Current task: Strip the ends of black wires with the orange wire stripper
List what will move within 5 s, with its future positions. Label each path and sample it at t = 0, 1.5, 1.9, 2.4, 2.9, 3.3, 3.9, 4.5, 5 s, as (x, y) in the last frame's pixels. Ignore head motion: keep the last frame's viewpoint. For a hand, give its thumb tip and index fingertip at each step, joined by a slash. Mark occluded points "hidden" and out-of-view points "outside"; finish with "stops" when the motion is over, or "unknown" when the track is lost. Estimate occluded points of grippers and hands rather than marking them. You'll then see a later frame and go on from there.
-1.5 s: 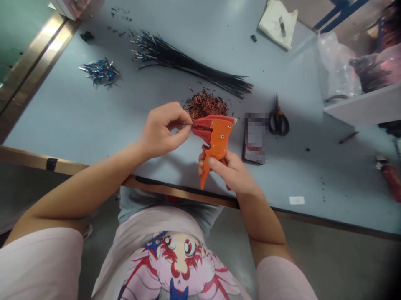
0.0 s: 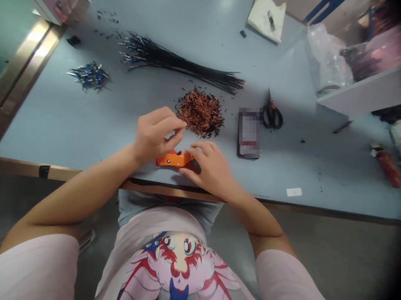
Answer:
orange wire stripper: (179, 159) (179, 160) (235, 120) (212, 140) (211, 140) (213, 139) (210, 142) stops
short black wire piece: (187, 127) (171, 86) (166, 87) (189, 120) (182, 107) (198, 134) (198, 139) (198, 146) (197, 146)
left hand: (182, 127)/(185, 129) (169, 97)/(160, 99) (169, 92)/(162, 101) (188, 124)/(182, 128) (186, 114)/(176, 112) (201, 137)/(192, 137) (202, 139)/(195, 139) (202, 147)/(202, 145) (200, 147)/(201, 148)
right hand: (181, 167)/(186, 154) (189, 172)/(186, 155) (228, 144)/(216, 132) (210, 153)/(196, 151) (207, 157)/(194, 152) (211, 155)/(196, 148) (211, 161)/(194, 153) (214, 165)/(195, 161) (211, 160)/(197, 163)

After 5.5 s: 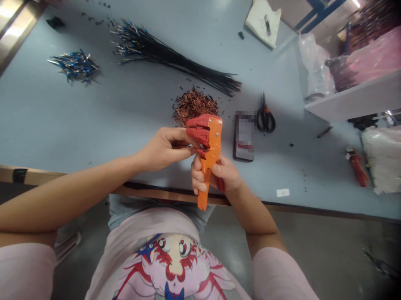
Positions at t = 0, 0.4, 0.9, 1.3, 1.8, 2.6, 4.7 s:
orange wire stripper: (211, 150) (211, 150) (210, 145) (219, 134) (225, 132) (232, 126) (235, 129)
short black wire piece: (197, 150) (196, 150) (197, 147) (181, 125) (179, 121) hidden hidden
left hand: (198, 151)/(201, 150) (197, 150)/(199, 151) (200, 147)/(203, 145) (179, 127)/(179, 127) (178, 123)/(177, 123) (209, 141)/(204, 140) unknown
right hand: (213, 166)/(198, 169) (211, 162)/(200, 169) (207, 153)/(203, 168) (225, 131)/(208, 139) (218, 147)/(208, 138) (212, 137)/(214, 132) (215, 137)/(218, 140)

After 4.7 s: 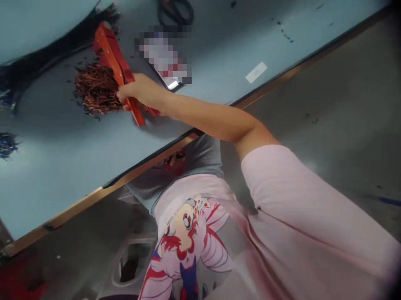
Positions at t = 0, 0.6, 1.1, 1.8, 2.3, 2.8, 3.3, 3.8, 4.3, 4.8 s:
orange wire stripper: (122, 73) (119, 93) (121, 93) (113, 89) (107, 101) (103, 102) (104, 106) (101, 109) (100, 105) (98, 105)
short black wire piece: hidden hidden hidden hidden (85, 105) (93, 107) (88, 107) (91, 109) (90, 108) (93, 110)
right hand: (122, 99)/(120, 99) (114, 111)/(116, 103) (116, 112)/(119, 103) (113, 113)/(116, 105) (108, 125)/(121, 120) (107, 127)/(120, 122) (109, 131)/(121, 126) (107, 130)/(121, 130) (107, 126)/(126, 125) (102, 126)/(130, 123)

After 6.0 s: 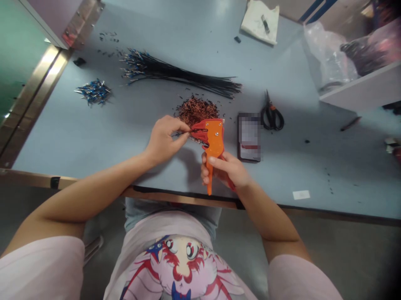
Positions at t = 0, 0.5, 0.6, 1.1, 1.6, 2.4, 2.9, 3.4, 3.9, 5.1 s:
orange wire stripper: (214, 147) (216, 145) (215, 145) (215, 145) (209, 148) (199, 159) (199, 159) (199, 159) (199, 159) (222, 136)
short black wire piece: (193, 132) (192, 132) (192, 132) (191, 129) (183, 114) (204, 152) (193, 138) (202, 152) (175, 99) (187, 121)
left hand: (187, 132)/(189, 136) (186, 134)/(187, 137) (186, 133)/(187, 137) (185, 128)/(186, 132) (176, 113)/(177, 117) (203, 154)/(200, 155) (190, 134)/(189, 137) (200, 152)/(197, 156) (168, 103)/(167, 104) (186, 122)/(183, 120)
right hand: (207, 159)/(204, 162) (206, 156)/(217, 170) (206, 157)/(212, 167) (215, 160)/(204, 159) (204, 161)/(209, 146) (209, 152)/(206, 158) (219, 144)/(213, 139) (209, 152)/(205, 158) (227, 138)/(220, 137) (229, 139)/(213, 144)

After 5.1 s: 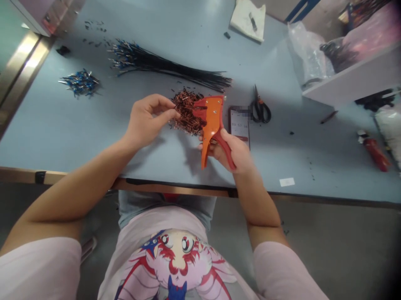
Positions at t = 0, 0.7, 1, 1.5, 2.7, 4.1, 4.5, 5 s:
orange wire stripper: (212, 124) (206, 128) (206, 128) (206, 130) (204, 136) (206, 131) (215, 124) (208, 127)
short black wire piece: (179, 111) (183, 117) (182, 116) (184, 115) (194, 139) (196, 138) (181, 124) (177, 117)
left hand: (178, 112)/(174, 111) (178, 119)/(178, 120) (177, 117)/(176, 119) (179, 117)/(179, 118) (192, 140)/(197, 139) (194, 140)/(196, 141) (179, 127)/(178, 129) (176, 118)/(173, 121)
right hand: (220, 128)/(205, 134) (207, 139)/(196, 136) (207, 141)/(194, 137) (208, 144)/(195, 139) (212, 150)/(194, 149) (207, 138)/(203, 149) (217, 129)/(208, 133) (207, 144)/(198, 134)

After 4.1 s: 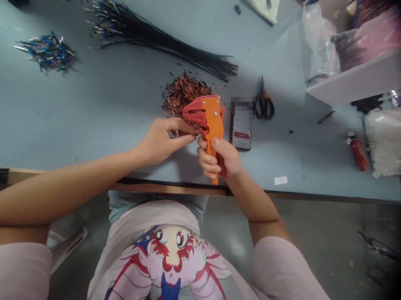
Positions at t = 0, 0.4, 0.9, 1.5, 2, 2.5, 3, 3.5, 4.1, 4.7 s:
orange wire stripper: (213, 129) (221, 121) (212, 124) (227, 121) (214, 126) (211, 130) (211, 131) (208, 133) (214, 130) (211, 133)
short black wire piece: (197, 135) (179, 117) (176, 107) (180, 104) (181, 105) (183, 110) (188, 113) (185, 116) (184, 111) (188, 115)
left hand: (194, 137)/(196, 138) (177, 120)/(176, 122) (174, 110)/(171, 112) (172, 109)/(175, 106) (176, 108)/(177, 108) (177, 110)/(175, 113) (181, 115)/(181, 116) (179, 118)/(178, 122) (180, 116)/(177, 118) (183, 116)/(181, 118)
right hand: (212, 138)/(204, 149) (223, 127)/(211, 130) (211, 144)/(199, 130) (214, 147)/(209, 128) (205, 144)/(201, 133) (202, 151)/(197, 139) (201, 150)/(198, 143) (198, 145)/(201, 152) (209, 148)/(199, 145) (207, 151)/(196, 148)

